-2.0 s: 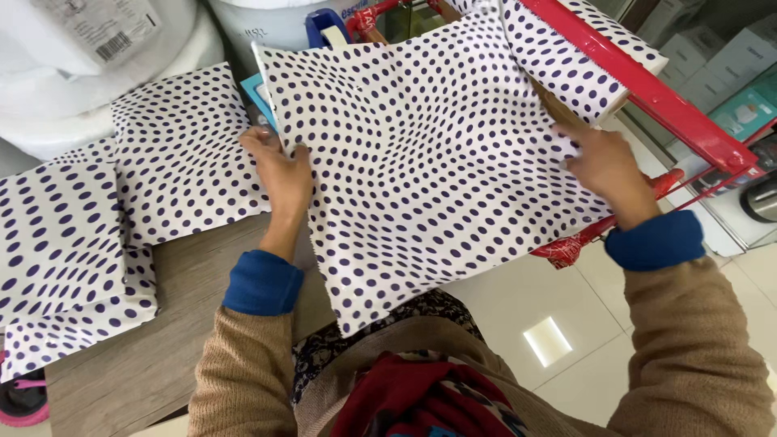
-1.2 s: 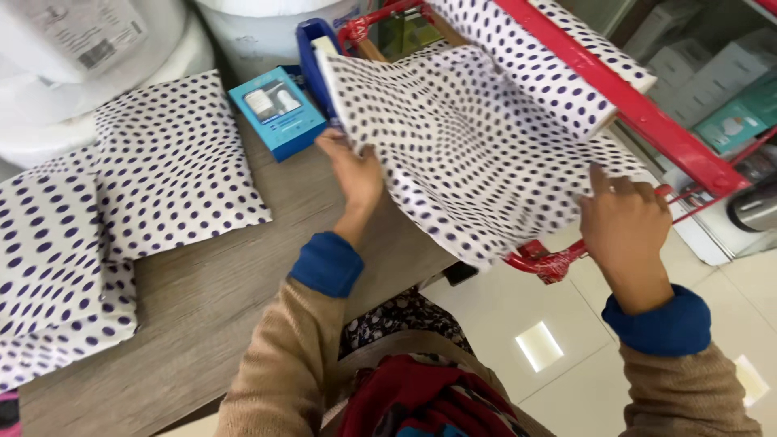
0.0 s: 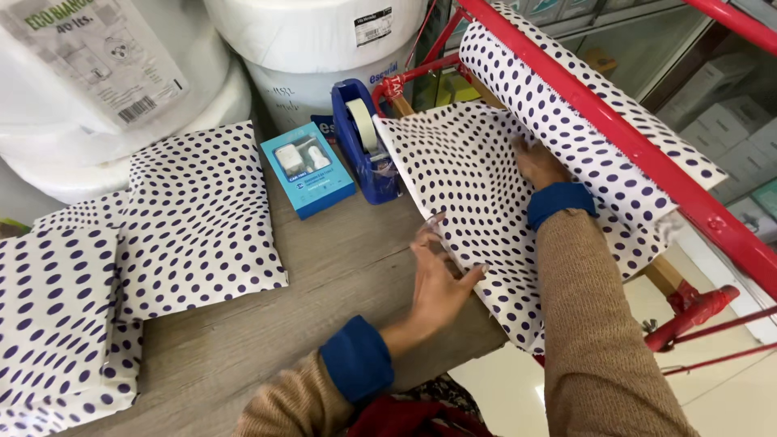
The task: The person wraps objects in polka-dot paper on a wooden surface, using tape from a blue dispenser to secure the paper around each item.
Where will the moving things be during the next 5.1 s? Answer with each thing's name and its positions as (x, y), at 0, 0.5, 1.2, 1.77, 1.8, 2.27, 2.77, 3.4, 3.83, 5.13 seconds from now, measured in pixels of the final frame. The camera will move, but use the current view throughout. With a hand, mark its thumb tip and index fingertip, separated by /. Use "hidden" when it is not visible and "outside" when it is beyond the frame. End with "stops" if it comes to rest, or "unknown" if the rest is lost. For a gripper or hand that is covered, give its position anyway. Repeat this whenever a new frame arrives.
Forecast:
loose polka-dot paper sheet: (492, 206) (477, 196) (516, 233) (516, 233) (516, 233) (516, 233) (516, 233) (516, 233) (516, 233) (531, 231)
left hand: (489, 266)/(443, 234) (473, 260)/(447, 229) (442, 308)/(448, 291) (393, 429)/(414, 429) (392, 433)/(416, 430) outside outside (355, 363)/(351, 344) (394, 176)/(365, 155) (413, 199)/(417, 178)
right hand: (510, 132)/(537, 140) (500, 107)/(525, 111) (472, 295)/(431, 287) outside outside outside (523, 381)/(524, 401) (527, 308)/(523, 293) (489, 379)/(496, 351) (504, 344)/(503, 344)

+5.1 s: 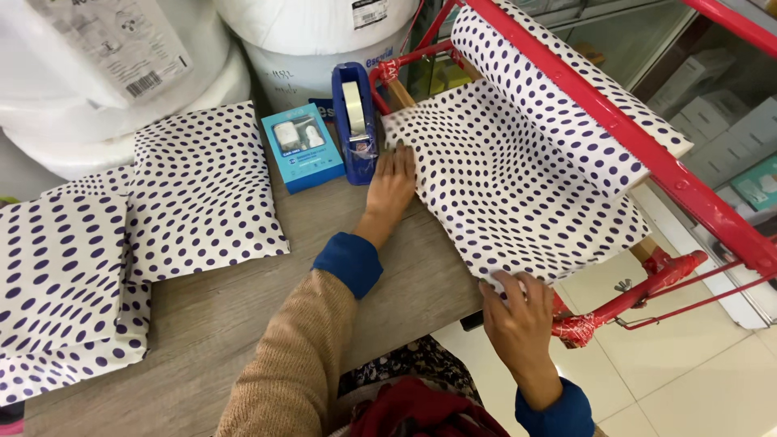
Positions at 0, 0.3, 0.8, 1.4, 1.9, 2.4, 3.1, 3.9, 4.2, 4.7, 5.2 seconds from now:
loose polka-dot paper sheet: (510, 188) (512, 185) (513, 186) (507, 190) (506, 182) (505, 183) (468, 176) (495, 189) stops
polka-dot wrapped package: (204, 194) (204, 194) (204, 194) (204, 194) (204, 194) (204, 194) (204, 194) (204, 194) (195, 192) (215, 201) (234, 241)
left hand: (405, 169)/(409, 148) (437, 147)/(415, 130) (433, 134)/(401, 109) (445, 146)/(408, 116) (434, 177)/(417, 134) (419, 178)/(395, 143) (172, 431)/(187, 407) (232, 302)/(217, 267) (245, 246)/(248, 216) (259, 250)/(262, 235) (223, 321)/(233, 308)
right hand: (486, 287)/(484, 286) (488, 293)/(481, 285) (498, 310)/(494, 294) (491, 317)/(499, 294) (485, 268)/(501, 246) (493, 281)/(489, 248) (440, 236)/(449, 195) (267, 222)/(298, 226) (277, 227)/(289, 228) (287, 207)/(292, 218) (310, 200)/(293, 205)

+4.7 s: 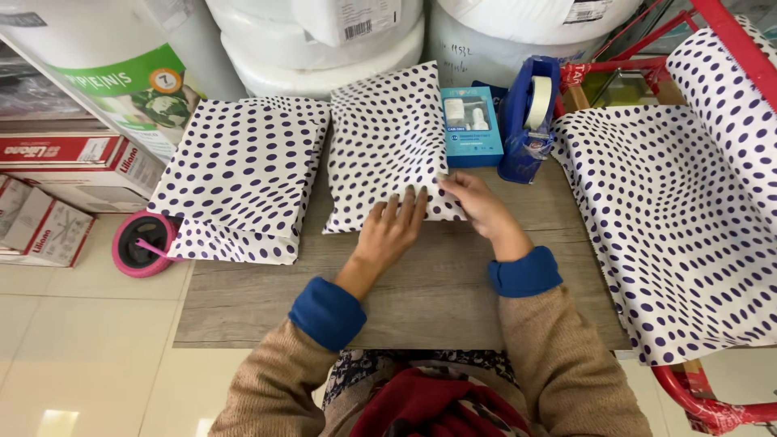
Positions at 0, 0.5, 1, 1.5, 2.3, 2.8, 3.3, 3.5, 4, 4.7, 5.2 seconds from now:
polka-dot wrapped package: (388, 148) (419, 191) (358, 222) (388, 251) (463, 276) (444, 257) (431, 255) stops
left hand: (415, 206)/(423, 193) (402, 258)/(412, 250) (269, 261)/(266, 255) (266, 289)/(272, 281) (356, 240)/(325, 212) (426, 307)/(427, 265) (514, 350)/(521, 288) (526, 364)/(528, 307) (524, 365)/(526, 312) (516, 361)/(527, 311) (514, 359)/(527, 311)
right hand: (443, 175)/(441, 186) (492, 177)/(465, 176) (502, 202)/(476, 193) (476, 181)/(458, 171) (563, 280)/(570, 258) (568, 280)/(579, 254) (535, 300)/(541, 280) (540, 299)/(541, 285) (533, 286)/(535, 291) (531, 283)/(533, 276) (538, 272)/(539, 273)

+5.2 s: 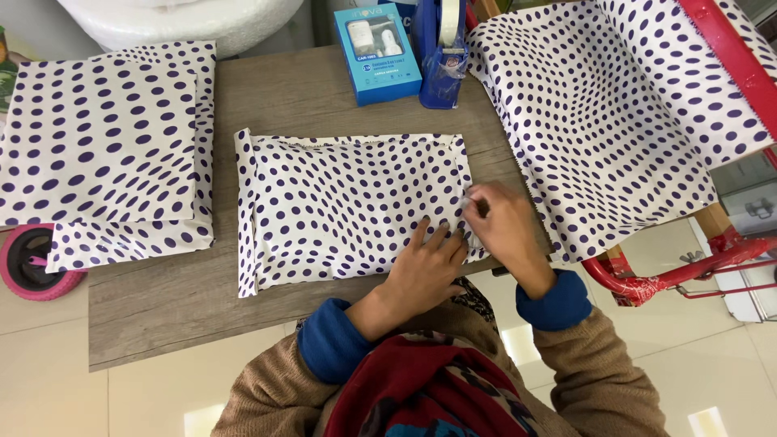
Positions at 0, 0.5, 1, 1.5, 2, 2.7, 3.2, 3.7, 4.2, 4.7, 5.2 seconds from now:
polka-dot wrapped package: (354, 209) (357, 209) (356, 207) (356, 207) (354, 209) (350, 202) (367, 197) (367, 200) (368, 202) (360, 199) (374, 212)
left hand: (459, 292)/(464, 244) (457, 292)/(464, 245) (456, 292)/(464, 245) (478, 290)/(467, 233) (493, 258)/(469, 196) (455, 192)/(459, 189) (478, 186)/(483, 187) (480, 185)/(489, 189) (483, 195)/(493, 200) (479, 180)/(471, 186) (425, 183)/(424, 143)
right hand: (469, 204)/(470, 204) (460, 207)/(465, 199) (487, 197)/(485, 197) (485, 195)/(483, 193) (486, 194)/(483, 194) (472, 215)/(487, 199) (496, 212)/(490, 202) (492, 215)/(493, 216) (492, 214)/(498, 215) (490, 214)/(486, 208) (484, 225)/(493, 238)

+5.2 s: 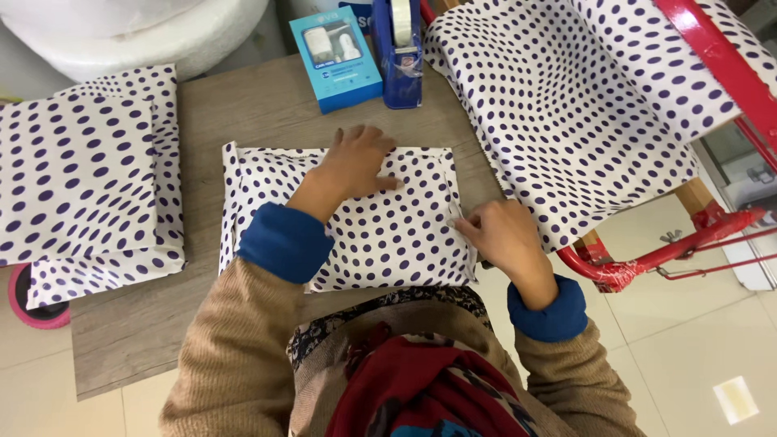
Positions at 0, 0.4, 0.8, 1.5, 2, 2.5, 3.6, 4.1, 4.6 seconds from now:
polka-dot wrapped package: (348, 218) (339, 231) (326, 226) (368, 241) (299, 228) (275, 213) stops
left hand: (398, 185)/(394, 144) (403, 239)/(404, 198) (366, 265)/(386, 234) (321, 288)/(282, 238) (311, 293)/(297, 264) (355, 307)/(344, 282) (375, 294)/(373, 267) stops
right hand: (459, 222)/(470, 234) (453, 187)/(437, 173) (453, 210)/(444, 198) (494, 262)/(487, 239) (403, 292)/(396, 261) (385, 272)/(376, 244) (391, 272)/(392, 274) (388, 272)/(389, 275) (387, 277)/(392, 282)

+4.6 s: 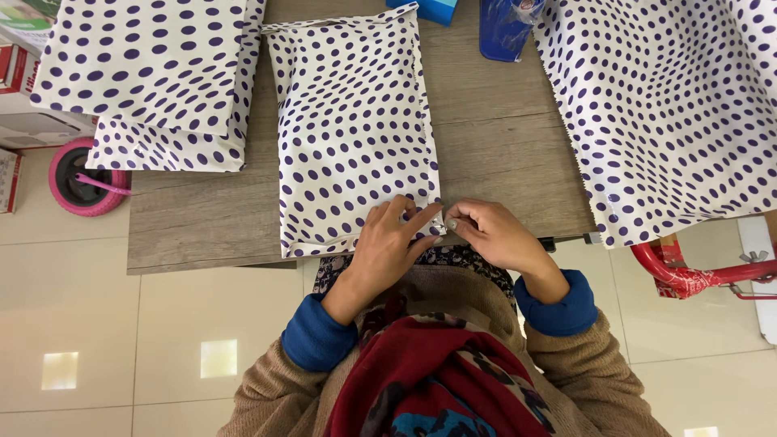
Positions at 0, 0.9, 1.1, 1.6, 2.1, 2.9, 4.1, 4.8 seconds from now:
left hand: (434, 236)/(438, 205) (434, 231)/(436, 206) (433, 233)/(435, 205) (431, 234)/(423, 213) (427, 234)/(421, 210) (426, 234)/(419, 206) (426, 235)/(422, 209) (428, 233)/(433, 218)
right hand: (451, 221)/(452, 229) (452, 225)/(458, 238) (460, 222)/(462, 235) (446, 226)/(441, 224) (442, 224)/(442, 217) (435, 226)/(430, 216) (444, 222)/(448, 230) (448, 223)/(447, 228)

